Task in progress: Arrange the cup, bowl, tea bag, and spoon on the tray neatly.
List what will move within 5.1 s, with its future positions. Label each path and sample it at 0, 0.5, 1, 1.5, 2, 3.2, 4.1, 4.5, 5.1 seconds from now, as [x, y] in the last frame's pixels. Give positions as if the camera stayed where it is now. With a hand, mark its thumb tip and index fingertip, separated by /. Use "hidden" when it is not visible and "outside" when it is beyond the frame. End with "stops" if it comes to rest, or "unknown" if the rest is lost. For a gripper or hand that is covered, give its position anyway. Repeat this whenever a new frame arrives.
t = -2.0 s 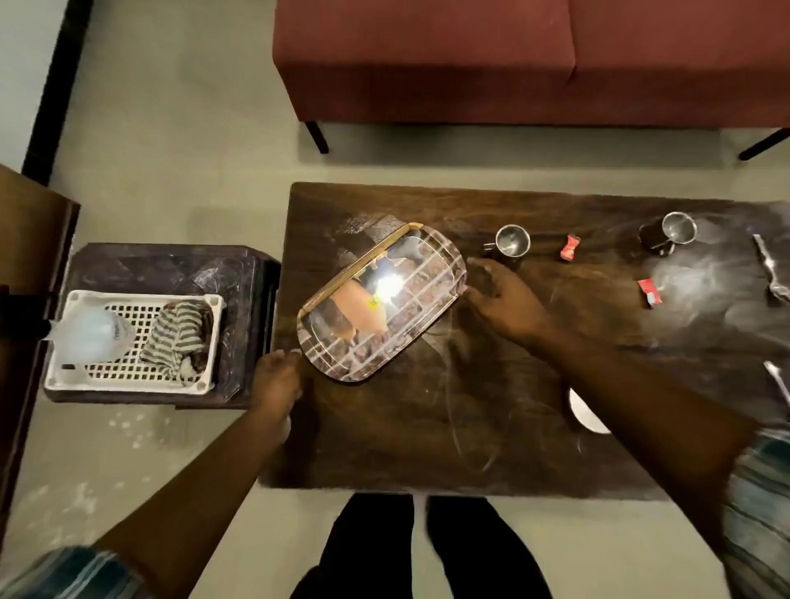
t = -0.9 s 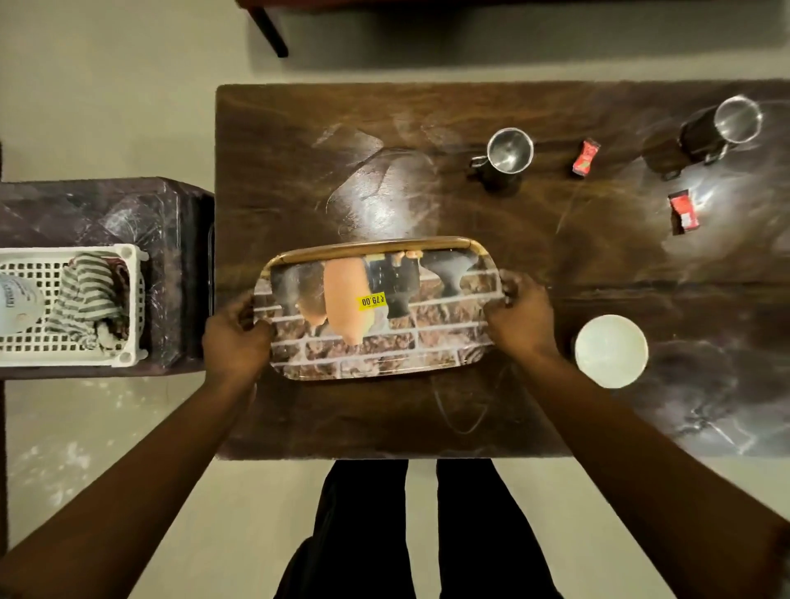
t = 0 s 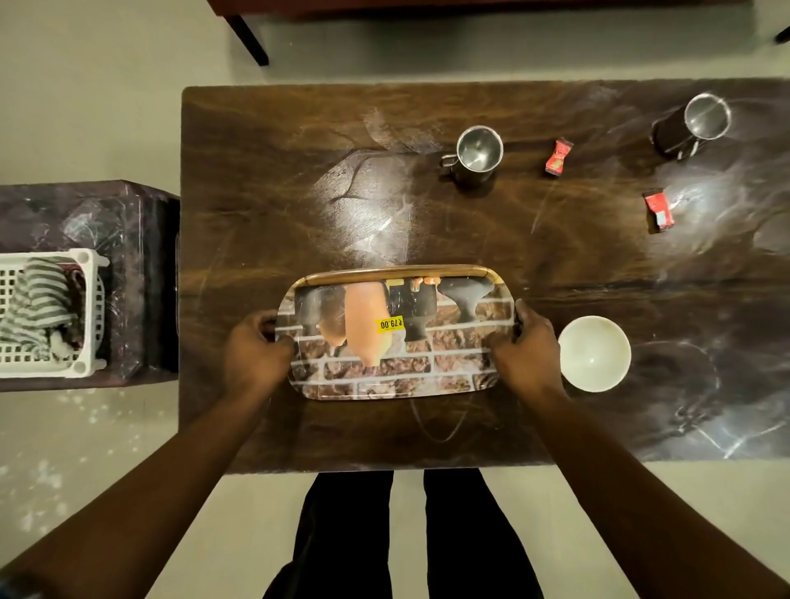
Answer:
small steel cup: [478, 153] [478, 153] [476, 153] [356, 248] [328, 306] stops
small steel cup: [697, 122] [697, 122] [697, 122] [697, 122] [697, 122] [697, 122] [685, 125] [608, 156] [394, 297]
left hand: [290, 339]/[280, 314] [410, 163]/[406, 132] [452, 154]/[459, 136] [341, 270]/[334, 251] [317, 325]/[309, 309] [528, 184]/[522, 155] [687, 133]/[679, 114] [598, 173]/[589, 152] [383, 317]/[382, 305]
right hand: [493, 335]/[494, 313] [476, 176]/[493, 168] [484, 154]/[487, 140] [369, 246]/[370, 234] [340, 294]/[341, 280] [638, 188]/[626, 185] [726, 125]/[715, 110] [644, 153]/[630, 143] [411, 294]/[412, 282]

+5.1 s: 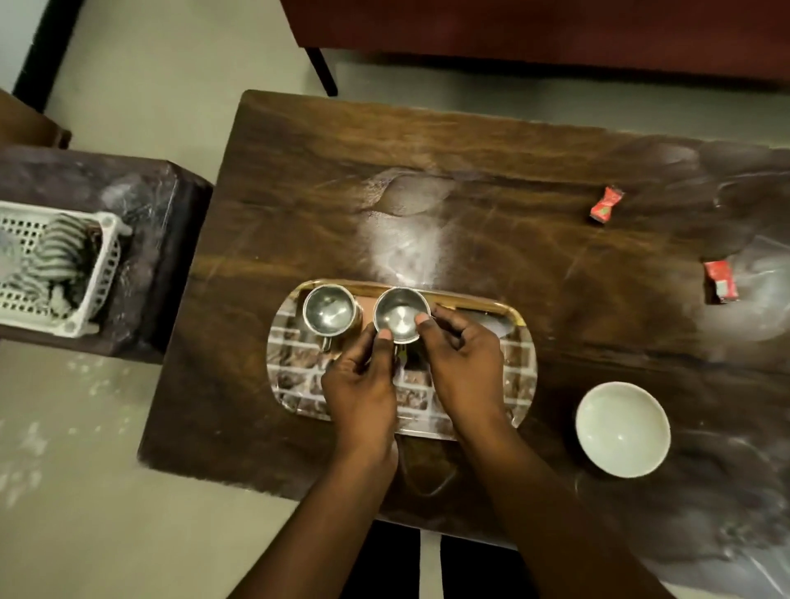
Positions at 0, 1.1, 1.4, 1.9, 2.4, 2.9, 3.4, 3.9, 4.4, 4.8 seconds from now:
white bowl: [622, 430] [622, 430] [622, 430] [620, 429] [460, 409] [343, 398] [351, 388] stops
left hand: [384, 334]/[386, 321] [399, 364]/[384, 351] [541, 414]/[532, 377] [588, 422]/[591, 398] [411, 395]/[430, 383] [305, 390]/[315, 373] [313, 377]/[320, 359] [310, 380]/[304, 358] [572, 290]/[588, 273] [735, 271]/[740, 255]
right hand: [418, 313]/[423, 303] [439, 327]/[459, 303] [639, 385]/[643, 360] [661, 436]/[654, 416] [496, 409]/[490, 390] [384, 397]/[380, 379] [391, 392]/[389, 374] [403, 382]/[409, 364] [687, 336]/[682, 329] [772, 297]/[765, 287]

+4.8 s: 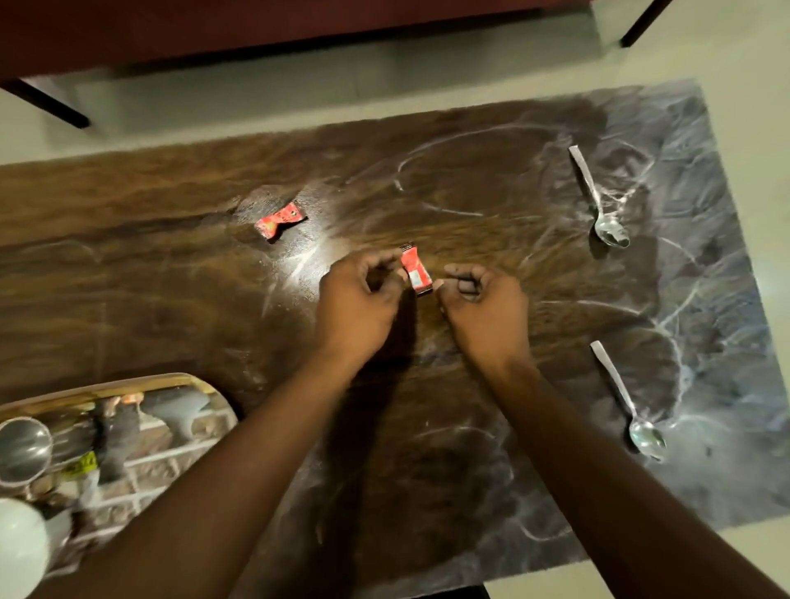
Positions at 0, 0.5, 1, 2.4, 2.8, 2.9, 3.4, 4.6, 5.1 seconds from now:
small red packet: [416, 269] [375, 268] [194, 378] [139, 418] stops
small red packet: [280, 220] [280, 220] [280, 220] [280, 220] [280, 220] [283, 216] [288, 243] [177, 411] [177, 413]
left hand: [397, 269]/[403, 248] [376, 287]/[371, 267] [180, 412]/[187, 394] [169, 412]/[161, 415] [252, 239]/[239, 212] [268, 219]/[256, 196] [286, 265]/[274, 245] [182, 431]/[194, 438] [191, 442]/[198, 458]
right hand: [445, 282]/[446, 269] [395, 298]/[376, 273] [202, 380]/[211, 377] [180, 375]/[185, 382] [306, 290]/[305, 292] [321, 285]/[320, 283] [303, 253]/[313, 254] [176, 393]/[188, 398] [193, 388]/[194, 396]

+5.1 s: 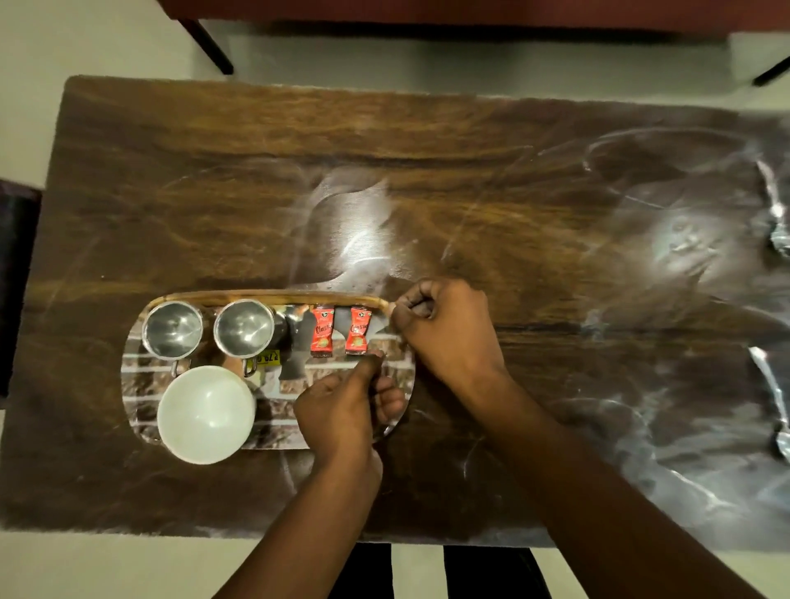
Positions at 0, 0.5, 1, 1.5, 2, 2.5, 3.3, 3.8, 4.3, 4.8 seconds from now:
steel spoon: [776, 398] [776, 398] [776, 398] [770, 393] [474, 379] [341, 376] stops
steel spoon: [775, 210] [775, 210] [775, 210] [775, 210] [775, 210] [775, 210] [775, 210] [775, 210] [777, 215] [686, 214]
left hand: [381, 357]/[383, 372] [640, 359]/[630, 346] [779, 371]/[765, 336] [750, 360]/[754, 351] [432, 382]/[432, 378] [320, 387]/[323, 386] [336, 381]/[342, 385] [577, 271]/[584, 269] [725, 230]/[738, 229] [678, 215]/[685, 212]
right hand: [400, 306]/[400, 314] [710, 389]/[705, 394] outside outside [526, 390]/[530, 388] [395, 371]/[396, 375] [394, 362]/[400, 365] [655, 301]/[650, 315] outside/[789, 272] [735, 259]/[741, 262]

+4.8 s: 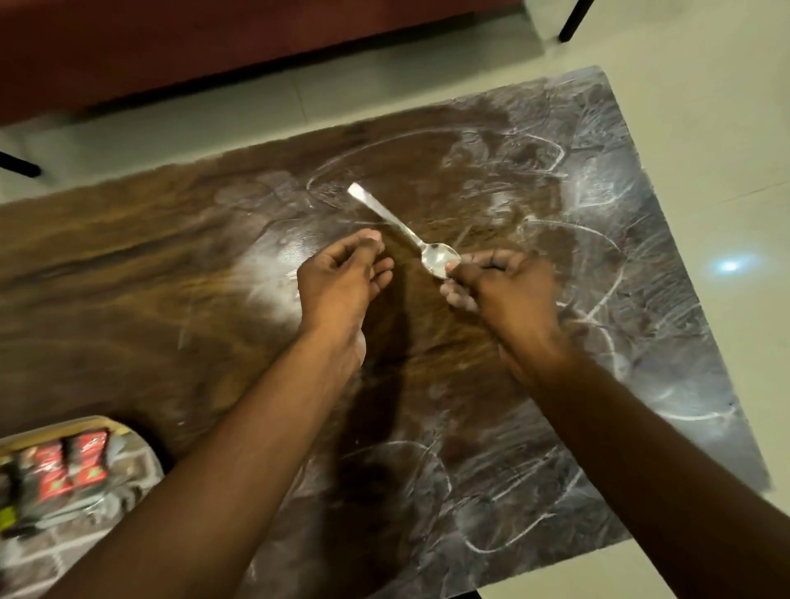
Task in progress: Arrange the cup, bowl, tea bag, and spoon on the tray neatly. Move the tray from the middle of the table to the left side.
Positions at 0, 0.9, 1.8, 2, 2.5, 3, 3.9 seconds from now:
printed serving tray: [62, 494] [62, 494] [62, 494] [62, 494] [76, 494] outside outside
small red packet: [51, 472] [51, 472] [51, 472] [51, 472] [51, 472] outside hidden
small red packet: [90, 458] [90, 458] [90, 458] [90, 458] [90, 458] outside hidden
steel spoon: [80, 510] [80, 510] [80, 510] [80, 510] [80, 510] outside hidden
steel spoon: [405, 231] [76, 556] [93, 554] [96, 552] [96, 552] outside hidden
left hand: [376, 242]/[377, 238] [48, 576]/[41, 588] [51, 580]/[51, 596] outside outside outside unknown
right hand: [452, 267]/[460, 268] [124, 534]/[122, 541] [125, 543]/[120, 541] [129, 509]/[135, 500] [148, 466]/[145, 454] [76, 504]/[56, 501] unknown

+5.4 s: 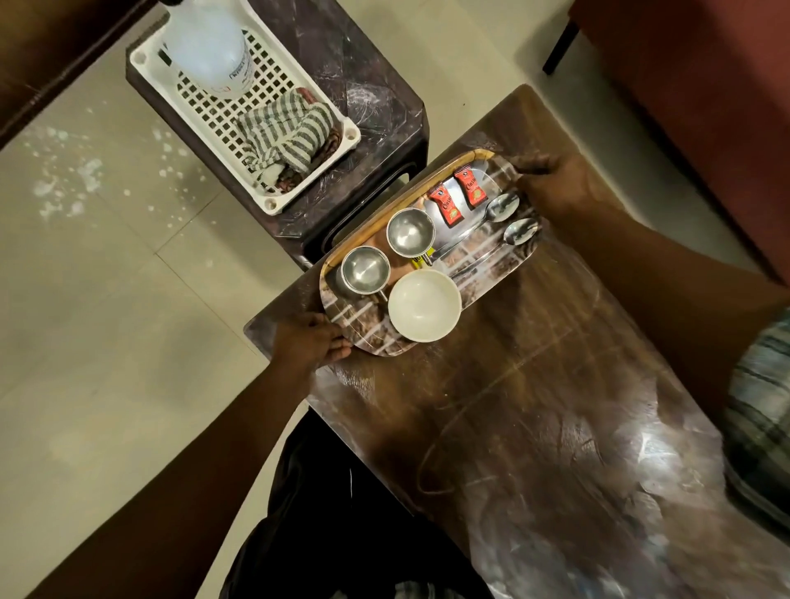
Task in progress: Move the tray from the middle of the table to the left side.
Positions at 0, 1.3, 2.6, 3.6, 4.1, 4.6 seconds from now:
printed serving tray: [431, 256] [433, 235] stops
small steel cup: [365, 270] [361, 255] stops
spray bottle with black nozzle: [207, 47] [207, 47] [207, 47] [195, 9] outside [242, 551]
striped cloth: [286, 135] [286, 135] [286, 135] [296, 98] [242, 127] outside
left hand: [341, 331]/[333, 324] [288, 329]/[292, 329] [77, 11]/outside outside outside unknown
right hand: [513, 180]/[508, 169] [455, 219]/[447, 200] [236, 110]/[298, 134] [273, 75]/[292, 81] [197, 133]/[268, 129] outside

